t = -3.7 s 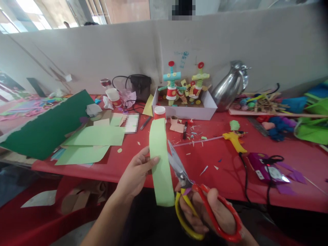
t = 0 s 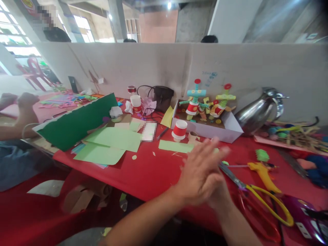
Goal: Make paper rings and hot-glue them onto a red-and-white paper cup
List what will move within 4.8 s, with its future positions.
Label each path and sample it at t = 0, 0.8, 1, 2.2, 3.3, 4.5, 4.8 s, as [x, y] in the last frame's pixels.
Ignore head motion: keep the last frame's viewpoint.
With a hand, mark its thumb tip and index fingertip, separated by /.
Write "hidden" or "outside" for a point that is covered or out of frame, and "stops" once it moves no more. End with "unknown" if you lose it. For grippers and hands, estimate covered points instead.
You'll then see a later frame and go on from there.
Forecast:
light green paper sheet: [113, 139] [122, 147] [124, 150] [189, 188] [176, 177] [178, 173] [178, 172]
right hand: [205, 162]/[192, 143] [193, 195]/[189, 182] [186, 198]/[191, 174] [230, 197]/[225, 189] [210, 195]/[198, 190] [207, 179]/[209, 179] [206, 178]/[208, 176]

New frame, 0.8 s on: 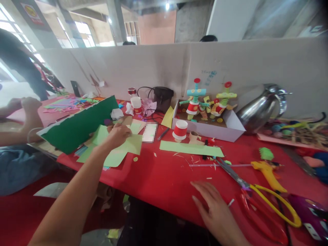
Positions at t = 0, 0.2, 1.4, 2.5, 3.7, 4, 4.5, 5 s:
light green paper sheet: [123, 149] [125, 152] [192, 189] [178, 178] [180, 173] [180, 172] [180, 173] [181, 176]
right hand: [195, 196]/[190, 182] [188, 199]/[192, 174] [233, 197]/[227, 189] [212, 196]/[201, 190] [210, 179]/[211, 179] [209, 178]/[210, 175] [209, 178]/[209, 179] [213, 181]/[214, 183]

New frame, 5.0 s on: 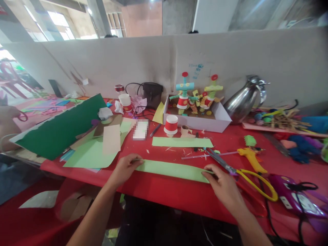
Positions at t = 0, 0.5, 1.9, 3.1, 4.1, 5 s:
light green paper sheet: [173, 170] [172, 170] [172, 172] [171, 172] [171, 173] [190, 169]
left hand: [143, 160]/[141, 164] [135, 159]/[134, 160] [139, 167]/[146, 159] [169, 199]/[172, 175] [167, 192]/[167, 173] [169, 176]/[165, 177]
right hand: [203, 171]/[205, 173] [206, 173]/[207, 169] [204, 177]/[196, 167] [190, 181]/[172, 178] [222, 189]/[197, 180] [192, 195]/[189, 191]

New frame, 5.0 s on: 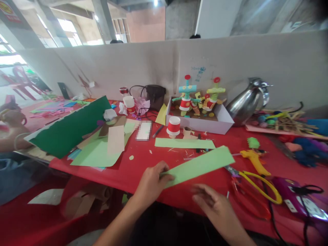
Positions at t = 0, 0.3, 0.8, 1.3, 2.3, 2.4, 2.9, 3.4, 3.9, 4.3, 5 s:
light green paper sheet: [192, 169] [194, 183] [191, 187] [179, 165] [166, 177] [165, 177] [194, 176] [189, 178] [203, 194] [199, 200] [149, 130]
scissors with red and yellow handles: [235, 173] [235, 173] [235, 173] [235, 173] [235, 173] [235, 173] [234, 175] [250, 182] [238, 173] [263, 172] hidden
left hand: [171, 175]/[167, 176] [180, 199]/[172, 196] [176, 202]/[164, 199] [187, 181]/[185, 174] [171, 172]/[169, 168] [170, 171]/[168, 167] [197, 173]/[195, 163] [192, 171]/[192, 169] [204, 196]/[203, 194] [190, 213]/[194, 204] [160, 141]/[152, 137]
right hand: [194, 194]/[192, 191] [189, 189]/[189, 198] [237, 176]/[234, 175] [183, 203]/[183, 213] [234, 198]/[234, 204] [240, 194]/[239, 195] [253, 194]/[242, 173] [249, 196]/[240, 186] [219, 178]/[222, 183] [234, 173]/[242, 180] [236, 207]/[209, 195]

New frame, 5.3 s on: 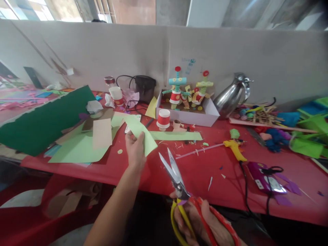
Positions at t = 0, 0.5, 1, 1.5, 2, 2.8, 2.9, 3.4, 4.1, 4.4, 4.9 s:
light green paper sheet: [139, 132] [140, 132] [137, 129] [133, 129] [134, 132] [148, 133] [150, 134] [155, 136] [160, 147] [161, 145] [156, 144]
scissors with red and yellow handles: [182, 194] [180, 189] [180, 190] [179, 195] [178, 195] [181, 187] [180, 183] [182, 182] stops
left hand: [143, 132]/[136, 129] [146, 133]/[138, 129] [144, 135]/[132, 129] [139, 131]/[127, 128] [139, 132]/[128, 129] [153, 138]/[142, 131] [155, 139]/[145, 132] [159, 141]/[146, 132] [159, 146]/[146, 133] [159, 139]/[156, 134] [159, 146]/[157, 138]
right hand: [209, 206]/[180, 204] [200, 190]/[172, 206] [205, 185]/[177, 200] [202, 193]/[171, 205] [201, 192]/[175, 208] [202, 182]/[175, 196] [201, 180]/[174, 194] [203, 180]/[174, 194] [206, 181]/[184, 213] [201, 183]/[180, 211] [202, 181]/[181, 207]

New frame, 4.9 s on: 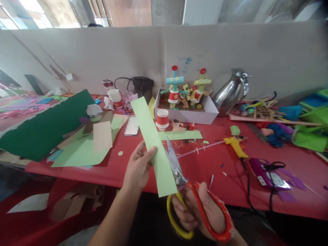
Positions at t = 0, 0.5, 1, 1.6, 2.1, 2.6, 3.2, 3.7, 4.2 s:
light green paper sheet: [154, 144] [157, 151] [157, 156] [158, 164] [162, 175] [165, 180] [170, 185] [171, 188] [148, 166]
scissors with red and yellow handles: [181, 180] [179, 179] [178, 177] [178, 176] [178, 173] [179, 170] [179, 168] [193, 161] [216, 168]
left hand: [157, 147]/[156, 139] [156, 143]/[157, 143] [159, 144]/[159, 145] [156, 139]/[157, 139] [160, 146]/[159, 147] [160, 141]/[161, 141] [165, 146]/[163, 149] [164, 150]/[163, 151] [130, 153]/[126, 149]
right hand: [201, 180]/[181, 207] [200, 180]/[181, 205] [196, 178]/[177, 202] [200, 179]/[178, 200] [198, 177]/[177, 197] [198, 173]/[179, 194] [198, 171]/[173, 185] [215, 165]/[186, 173] [218, 175]/[214, 163]

